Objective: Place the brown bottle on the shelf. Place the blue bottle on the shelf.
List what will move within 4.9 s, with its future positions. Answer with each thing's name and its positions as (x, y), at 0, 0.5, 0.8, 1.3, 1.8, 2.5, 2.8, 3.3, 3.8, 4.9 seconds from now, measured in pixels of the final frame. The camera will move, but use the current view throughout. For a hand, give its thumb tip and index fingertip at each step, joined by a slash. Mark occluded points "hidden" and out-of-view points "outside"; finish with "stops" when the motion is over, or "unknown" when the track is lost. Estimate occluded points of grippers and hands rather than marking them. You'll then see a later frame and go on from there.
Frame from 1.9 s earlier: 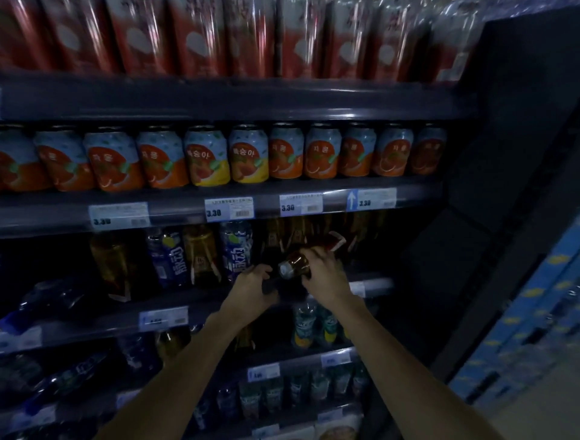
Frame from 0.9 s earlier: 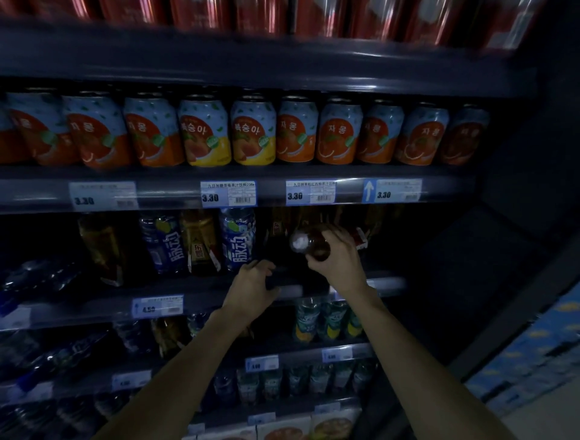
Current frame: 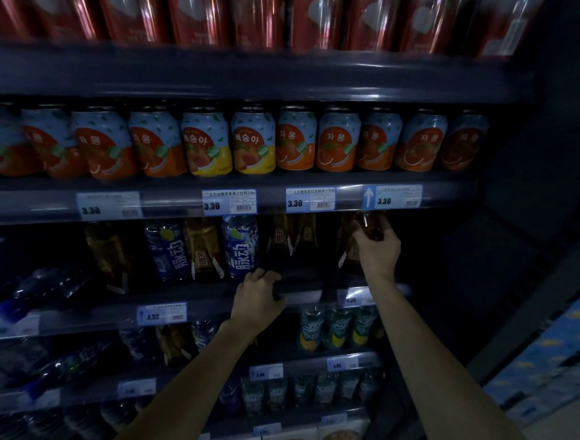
brown drink bottle with white cap: (364, 235) (364, 240) (359, 238) (349, 236) (341, 234) (337, 230) (337, 230) (337, 230) hidden hidden
blue drink bottle with blue cap: (45, 290) (45, 290) (45, 290) (45, 290) (45, 290) (45, 290) (45, 290) (45, 290) (45, 290) (13, 285)
left hand: (284, 294)/(279, 273) (287, 297)/(281, 279) (287, 299)/(280, 280) (283, 298)/(278, 281) (283, 292)/(279, 279) (264, 290)/(262, 275) (214, 286)/(211, 272) (59, 314)/(62, 300) outside outside
right hand: (352, 222)/(365, 214) (346, 249)/(369, 237) (342, 257)/(365, 248) (337, 247)/(360, 239) (332, 241)/(348, 235) (311, 257)/(331, 246) (259, 264)/(278, 247) (142, 292)/(170, 270) (68, 312)/(94, 289) (79, 324)/(97, 298)

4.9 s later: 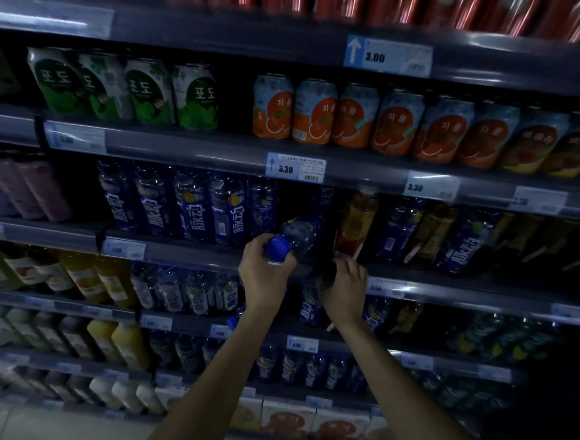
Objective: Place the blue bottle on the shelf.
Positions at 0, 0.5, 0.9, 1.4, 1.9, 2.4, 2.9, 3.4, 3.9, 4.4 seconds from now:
blue drink bottle with blue cap: (296, 237) (293, 227) (298, 223) (308, 217) (311, 218) (309, 216) (310, 218) (312, 218) (313, 218) (317, 221)
left hand: (291, 254)/(275, 236) (294, 216)/(277, 197) (304, 210)/(287, 197) (321, 212)/(293, 190) (322, 211)/(294, 195) (317, 239)/(289, 217) (313, 242)/(287, 222) (315, 240)/(288, 222) (315, 242)/(293, 223) (296, 250)/(286, 236)
right hand: (320, 279)/(332, 261) (321, 278)/(333, 258) (322, 281)/(334, 263) (321, 282)/(333, 259) (322, 282)/(333, 260) (324, 278)/(334, 260) (345, 279)/(355, 265) (345, 279)/(354, 265) (346, 280)/(353, 265) (335, 295)/(351, 275)

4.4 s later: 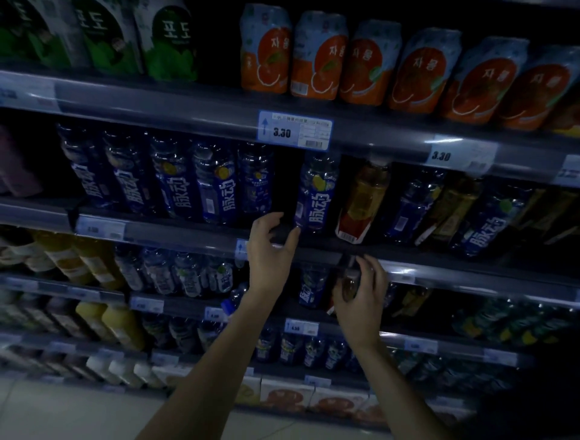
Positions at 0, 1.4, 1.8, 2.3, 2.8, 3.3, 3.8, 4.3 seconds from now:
blue drink bottle with blue cap: (237, 298) (257, 288) (260, 286) (264, 280) (273, 279) (279, 277) (281, 279) (283, 281)
left hand: (296, 230)/(285, 213) (242, 303)/(228, 298) (249, 296)/(234, 287) (265, 270)/(251, 260) (280, 267)/(262, 256) (289, 278)/(267, 261) (286, 290)/(271, 276) (282, 294)/(269, 276)
right hand: (340, 280)/(357, 258) (285, 330)/(295, 312) (285, 332)/(295, 312) (289, 335)/(296, 312) (289, 336)/(296, 311) (292, 336)/(297, 312) (302, 333)/(312, 311) (309, 335)/(315, 312)

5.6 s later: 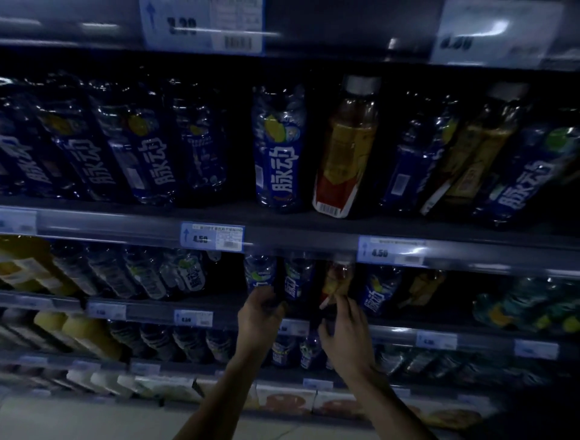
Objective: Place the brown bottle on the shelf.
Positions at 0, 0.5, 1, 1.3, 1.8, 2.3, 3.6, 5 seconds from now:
brown drink bottle with white cap: (336, 283) (336, 283) (335, 284) (334, 286) (335, 286) (333, 288) (428, 296) outside
brown drink bottle with white cap: (424, 288) (424, 288) (424, 288) (425, 289) (425, 286) (422, 290) (550, 307) outside
left hand: (281, 306)/(278, 294) (339, 308)/(317, 283) (352, 301)/(325, 284) (349, 296)/(322, 278) (350, 297)/(325, 281) (351, 304)/(328, 288) (455, 334)/(410, 287) outside
right hand: (322, 321)/(331, 299) (380, 324)/(394, 300) (409, 310)/(428, 294) (406, 299)/(432, 289) (401, 296)/(435, 285) (398, 299)/(423, 291) (502, 325)/(539, 306) outside

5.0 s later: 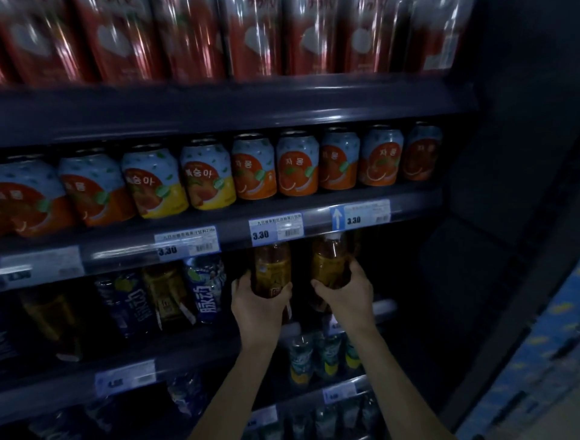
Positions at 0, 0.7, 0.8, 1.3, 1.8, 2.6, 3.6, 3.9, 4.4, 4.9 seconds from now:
brown drink bottle with white cap: (272, 272) (284, 275) (284, 276) (285, 271) (297, 272) (314, 268) (345, 263) (344, 264) (339, 269) (339, 269)
brown drink bottle with white cap: (329, 266) (329, 265) (329, 267) (329, 262) (334, 263) (348, 260) (375, 256) (374, 257) (370, 260) (370, 260)
left hand: (291, 281)/(260, 270) (304, 288)/(260, 269) (299, 293)/(256, 276) (294, 292)/(256, 277) (308, 294)/(269, 274) (323, 288)/(287, 271) (351, 284)/(315, 267) (337, 289)/(306, 274) (270, 309)/(248, 292) (143, 341)/(125, 322)
right hand: (310, 281)/(331, 259) (311, 279)/(332, 258) (312, 281)/(329, 264) (316, 280)/(331, 261) (320, 281)/(339, 256) (335, 278)/(359, 258) (365, 276)/(382, 259) (362, 280)/(388, 264) (306, 295)/(332, 278) (176, 328)/(207, 302)

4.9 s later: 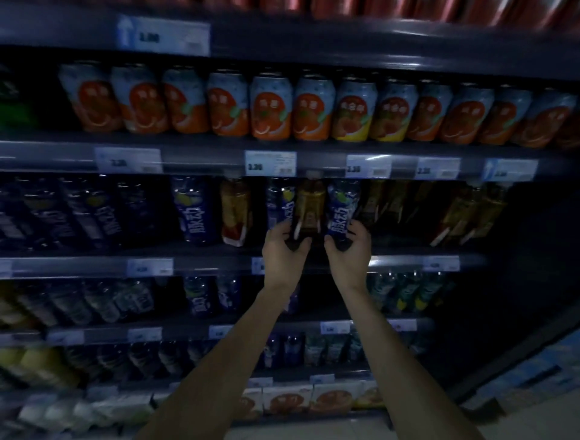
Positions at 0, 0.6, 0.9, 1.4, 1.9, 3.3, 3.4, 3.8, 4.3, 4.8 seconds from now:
brown drink bottle with white cap: (236, 211) (236, 211) (236, 212) (239, 209) (238, 210) (222, 220) (226, 221) (266, 227) (347, 229) (380, 214)
brown drink bottle with white cap: (310, 208) (310, 208) (312, 208) (313, 210) (314, 210) (319, 216) (321, 215) (344, 228) (410, 234) (423, 217)
left hand: (308, 238)/(290, 222) (236, 240)/(216, 224) (242, 236)/(210, 219) (249, 229)/(220, 214) (251, 225)/(222, 215) (242, 233)/(219, 218) (245, 236)/(222, 220) (284, 248)/(262, 229) (367, 251)/(340, 231) (400, 230)/(380, 215)
right hand: (327, 235)/(349, 221) (272, 231)/(292, 217) (296, 225)/(315, 213) (297, 224)/(322, 213) (299, 220)/(324, 216) (294, 231)/(321, 225) (297, 229)/(323, 224) (320, 244)/(347, 238) (389, 249)/(416, 244) (407, 232)/(430, 223)

